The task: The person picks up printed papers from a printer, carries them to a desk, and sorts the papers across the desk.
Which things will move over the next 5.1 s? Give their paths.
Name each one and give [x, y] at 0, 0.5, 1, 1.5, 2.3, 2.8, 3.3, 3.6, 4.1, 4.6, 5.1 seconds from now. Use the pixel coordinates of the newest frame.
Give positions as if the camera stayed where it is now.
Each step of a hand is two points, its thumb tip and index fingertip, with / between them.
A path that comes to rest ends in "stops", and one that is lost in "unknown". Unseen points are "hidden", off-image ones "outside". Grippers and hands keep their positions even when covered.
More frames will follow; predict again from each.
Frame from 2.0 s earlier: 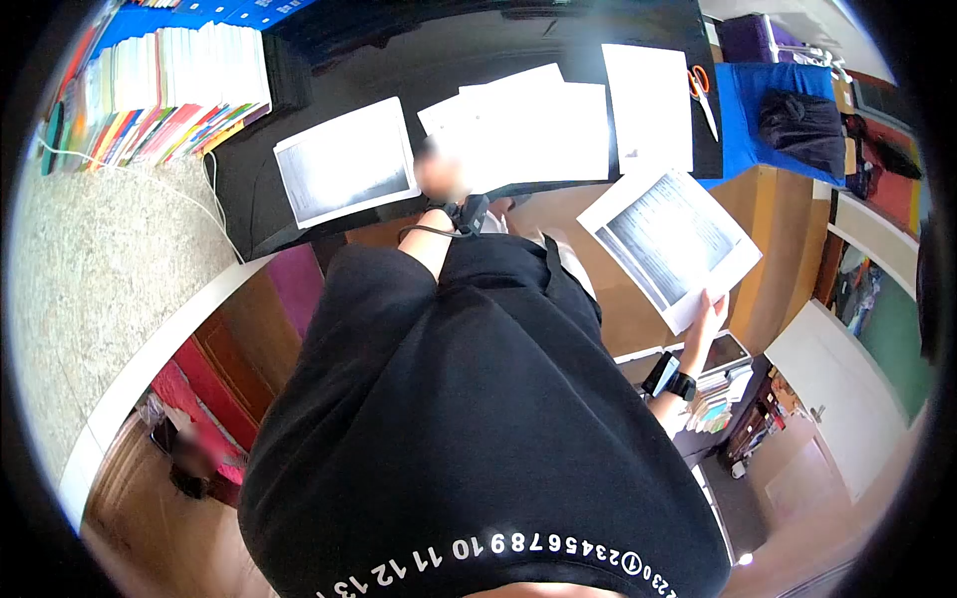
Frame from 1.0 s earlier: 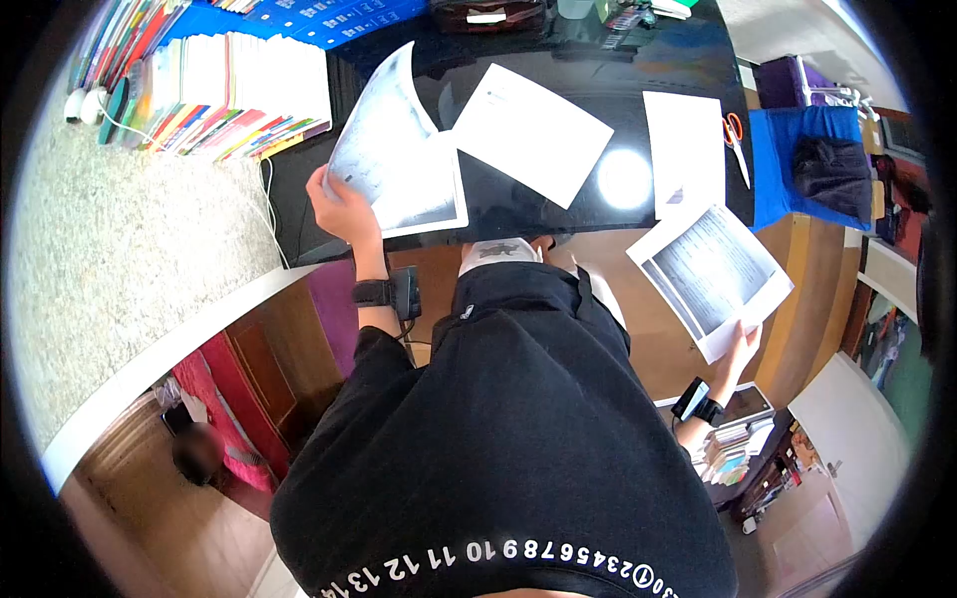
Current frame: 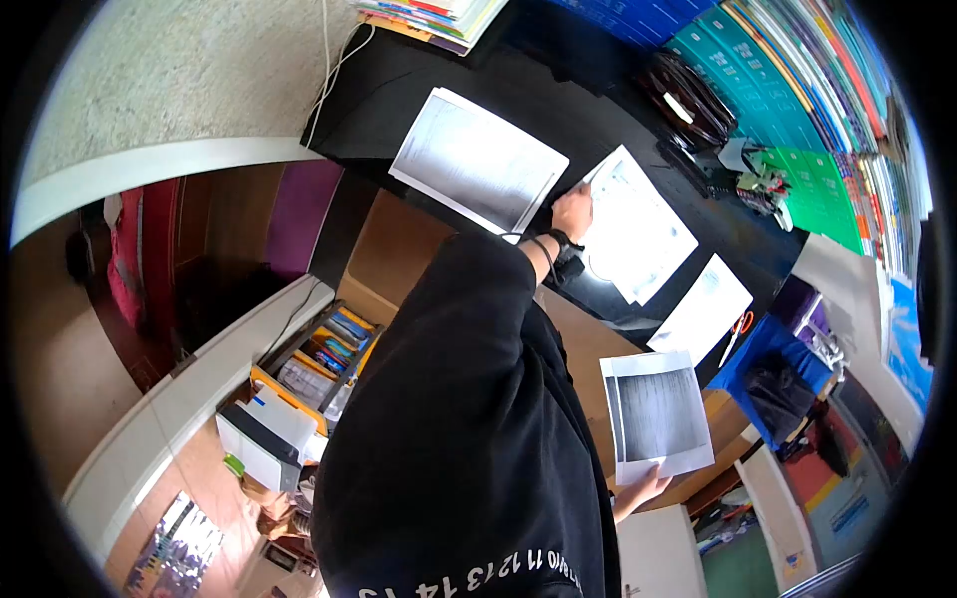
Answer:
bunch of printed papers: [656, 416] [675, 374] [663, 348] [658, 317] [681, 321] [689, 352] [707, 369] [707, 370] [714, 362] [678, 348] [662, 454]
printed sheet: [636, 224] [468, 163] [467, 161] [467, 154] [500, 173] [482, 170] stops
left hand: [589, 201]/[586, 196] [434, 150]/[422, 144] [398, 171]/[387, 167] [388, 138]/[387, 130] [430, 155]/[421, 138] [591, 303]/[619, 278] [610, 301]/[642, 265] [615, 309]/[650, 266] [622, 323]/[661, 271] [607, 281]/[639, 234] [588, 264]/[612, 209]
right hand: [660, 466]/[672, 462] [689, 431]/[705, 421] [683, 405]/[704, 394] [691, 404]/[703, 386] [697, 412]/[704, 397] [717, 432]/[713, 424] [721, 509]/[730, 490] [718, 522]/[730, 494] [701, 519]/[714, 499] [690, 520]/[701, 506] [698, 494]/[713, 463]

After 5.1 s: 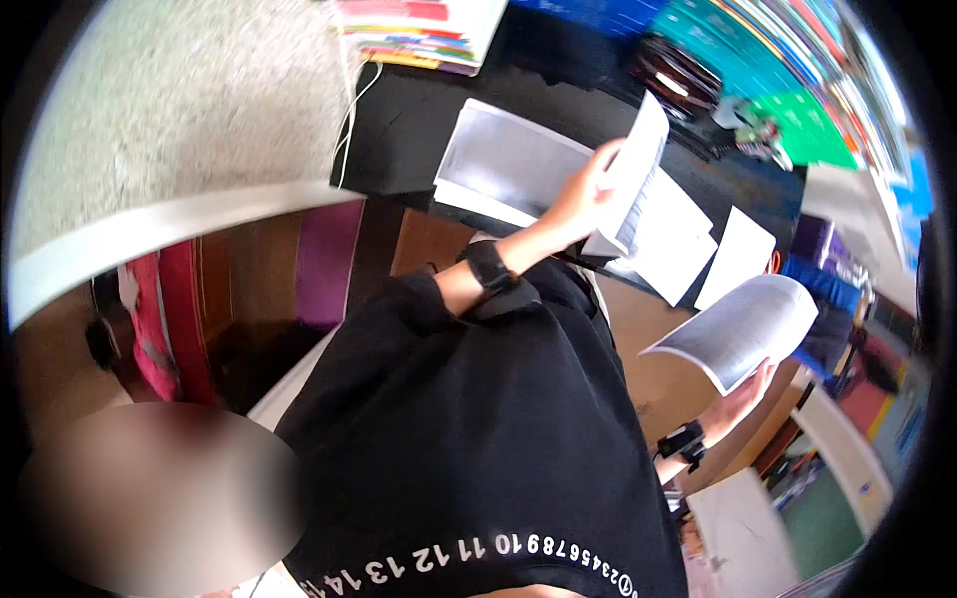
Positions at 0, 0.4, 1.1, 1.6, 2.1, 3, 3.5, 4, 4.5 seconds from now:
bunch of printed papers: [725, 329] [697, 234] [701, 309] [623, 254] [688, 279] [705, 225] [684, 228] [683, 236] [682, 250]
printed sheet: [513, 161] [513, 161] [513, 161] [513, 161] [515, 162] [549, 87] stops
left hand: [618, 189]/[623, 142] [626, 241]/[641, 234] [650, 312]/[677, 301] [571, 232]/[579, 220] [451, 179]/[438, 174] [491, 95]/[492, 96] [458, 139]/[447, 138] [462, 144]/[448, 143] [454, 139]/[448, 141]
right hand: [769, 368]/[771, 344] [764, 326]/[769, 305] [698, 303]/[685, 285] [686, 295]/[687, 285] [707, 330]/[710, 326] [734, 274]/[738, 271] [719, 273]/[721, 274] [716, 283]/[720, 281] [712, 300]/[715, 300]

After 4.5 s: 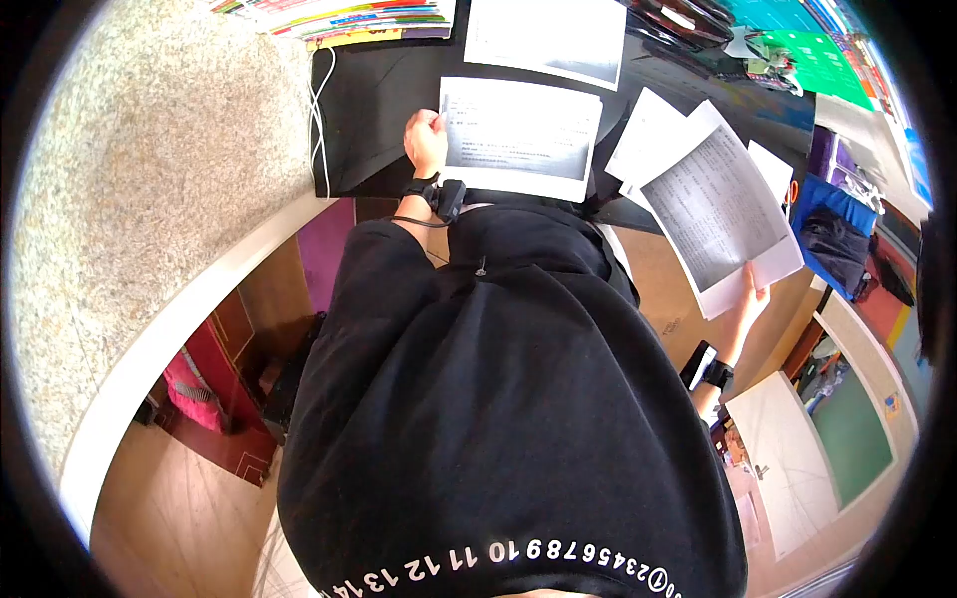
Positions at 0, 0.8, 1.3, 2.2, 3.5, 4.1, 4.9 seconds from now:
bunch of printed papers: [715, 209] [717, 210] [718, 208] [712, 206] [699, 175] [702, 208] [697, 213]
printed sheet: [519, 132] [506, 121] [492, 116] [517, 38] [575, 25] stops
printed sheet: hidden hidden hidden [511, 133] [504, 135] [534, 171] [533, 193]
left hand: [442, 117]/[436, 121] [430, 105]/[422, 111] [416, 101]/[408, 107] [441, 16]/[439, 17] [433, 151]/[411, 152] [477, 162]/[484, 148] [475, 197]/[478, 191]
right hand: [749, 264]/[751, 261] [751, 264]/[751, 263] [750, 258]/[749, 257] [748, 255]/[747, 254] [745, 223]/[743, 224] [738, 261]/[736, 261] [733, 264]/[734, 263]

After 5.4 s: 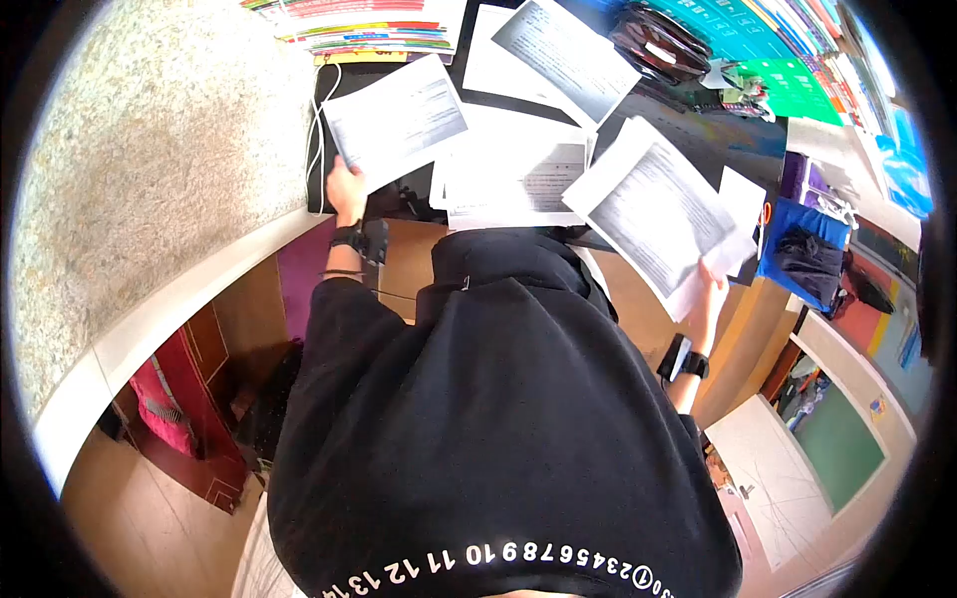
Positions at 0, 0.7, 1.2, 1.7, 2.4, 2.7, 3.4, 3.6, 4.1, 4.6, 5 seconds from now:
bunch of printed papers: [658, 215] [523, 188] [515, 186] [519, 185] [517, 188] [573, 181] [607, 164] [599, 142] [613, 148] [637, 149] [649, 168]
printed sheet: [505, 67] [505, 67] [505, 67] [505, 67] [505, 67] [505, 67] [505, 67] [505, 67] [507, 64] [512, 48] [460, 85]
printed sheet: [396, 123] [369, 127] stops
left hand: [353, 165]/[343, 160] [331, 171]/[317, 163] [447, 172]/[436, 165] [454, 171]/[437, 163] [459, 171]/[438, 164] [506, 153]/[486, 142] [556, 142]/[561, 134] [567, 131]/[562, 124] [481, 70]/[459, 64] [473, 47]/[466, 41] [379, 80]/[376, 77]
right hand: [702, 263]/[701, 263] [577, 207]/[588, 200] [571, 199]/[578, 197] [568, 196]/[578, 193] [567, 206]/[568, 196] [629, 204]/[640, 199] [664, 187]/[657, 179] [654, 172]/[650, 166] [668, 167]/[666, 167] [686, 182]/[684, 183] [688, 196]/[684, 190]

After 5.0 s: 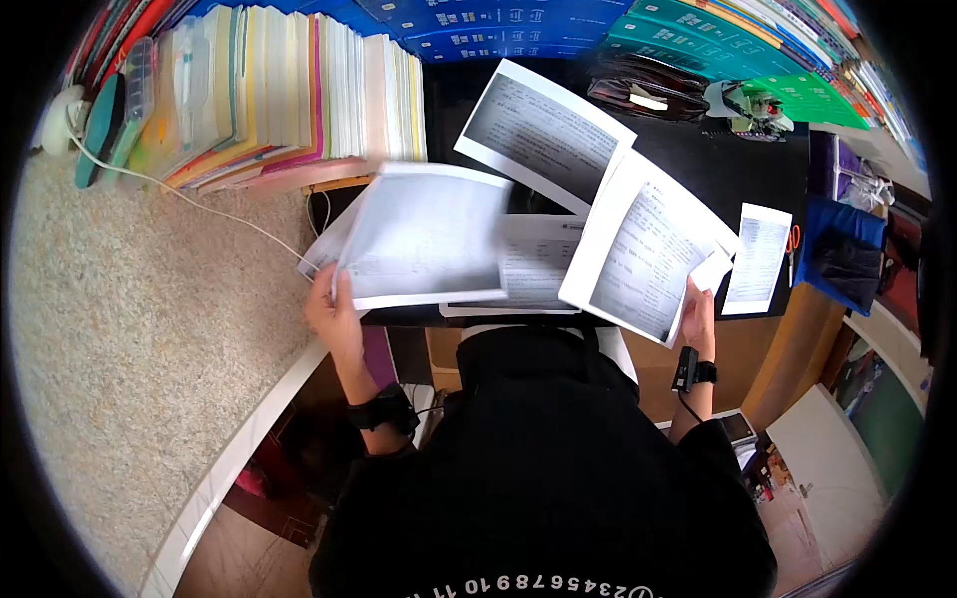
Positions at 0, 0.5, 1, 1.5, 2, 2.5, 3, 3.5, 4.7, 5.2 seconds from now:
bunch of printed papers: [648, 251] [577, 250] [591, 247] [639, 289] [660, 302] [655, 300] [656, 304] [653, 307] [665, 318] [682, 321]
printed sheet: [425, 236] [515, 229] hidden hidden hidden hidden hidden hidden hidden hidden
printed sheet: [523, 262] [523, 262] [523, 262] [503, 284] [506, 293] [499, 300] [487, 306] [504, 291] [616, 201] [705, 171]
left hand: [342, 273]/[341, 264] [493, 252]/[497, 248] [525, 271]/[530, 245] [454, 290]/[442, 289] [458, 288]/[445, 291] [454, 287]/[449, 293] [451, 289]/[448, 293] [448, 283]/[442, 289] [561, 217]/[560, 208] [661, 188]/[659, 179]
right hand: [690, 279]/[688, 269] [631, 275]/[629, 267] [633, 289]/[629, 283] [676, 319]/[677, 311] [686, 338]/[683, 334] [681, 341]/[677, 340] [675, 346]/[679, 339] [685, 341]/[685, 340] [693, 359]/[693, 354] [713, 348]/[712, 344]

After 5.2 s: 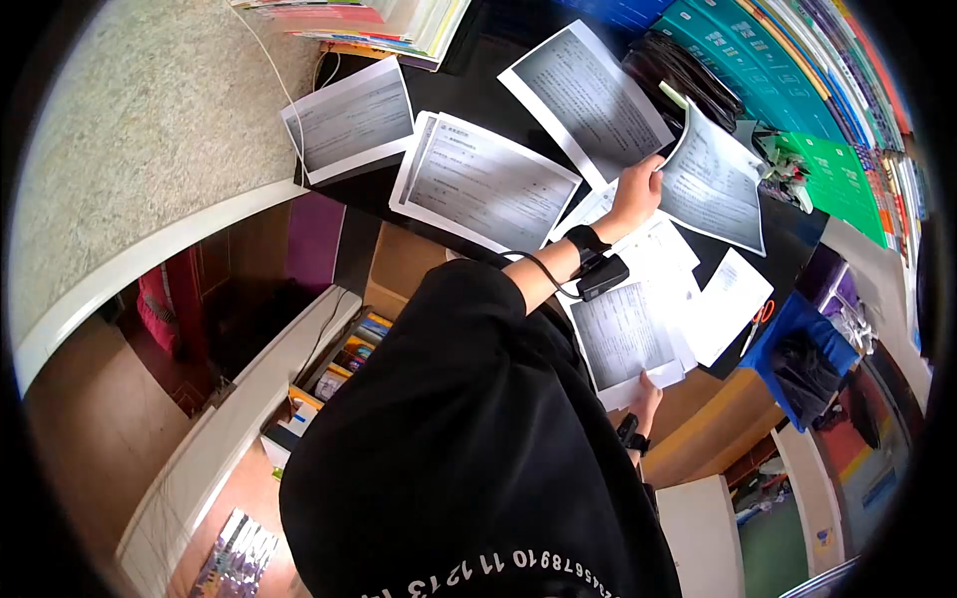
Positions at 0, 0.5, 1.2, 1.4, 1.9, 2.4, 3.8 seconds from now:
bunch of printed papers: [624, 329] [646, 332] [653, 334] [654, 346] [646, 362] [610, 318] [495, 261]
printed sheet: [710, 179] [725, 212] stops
left hand: [659, 172]/[660, 164] [679, 203]/[677, 199] [641, 236]/[648, 200] [630, 235]/[635, 200] [613, 233]/[621, 199] [573, 265]/[586, 244] [433, 234]/[440, 227]
right hand: [643, 371]/[644, 367] [670, 371]/[669, 368] [675, 373]/[674, 370] [676, 384]/[675, 381] [664, 402]/[663, 401] [647, 364]/[653, 359] [565, 295]/[563, 287]

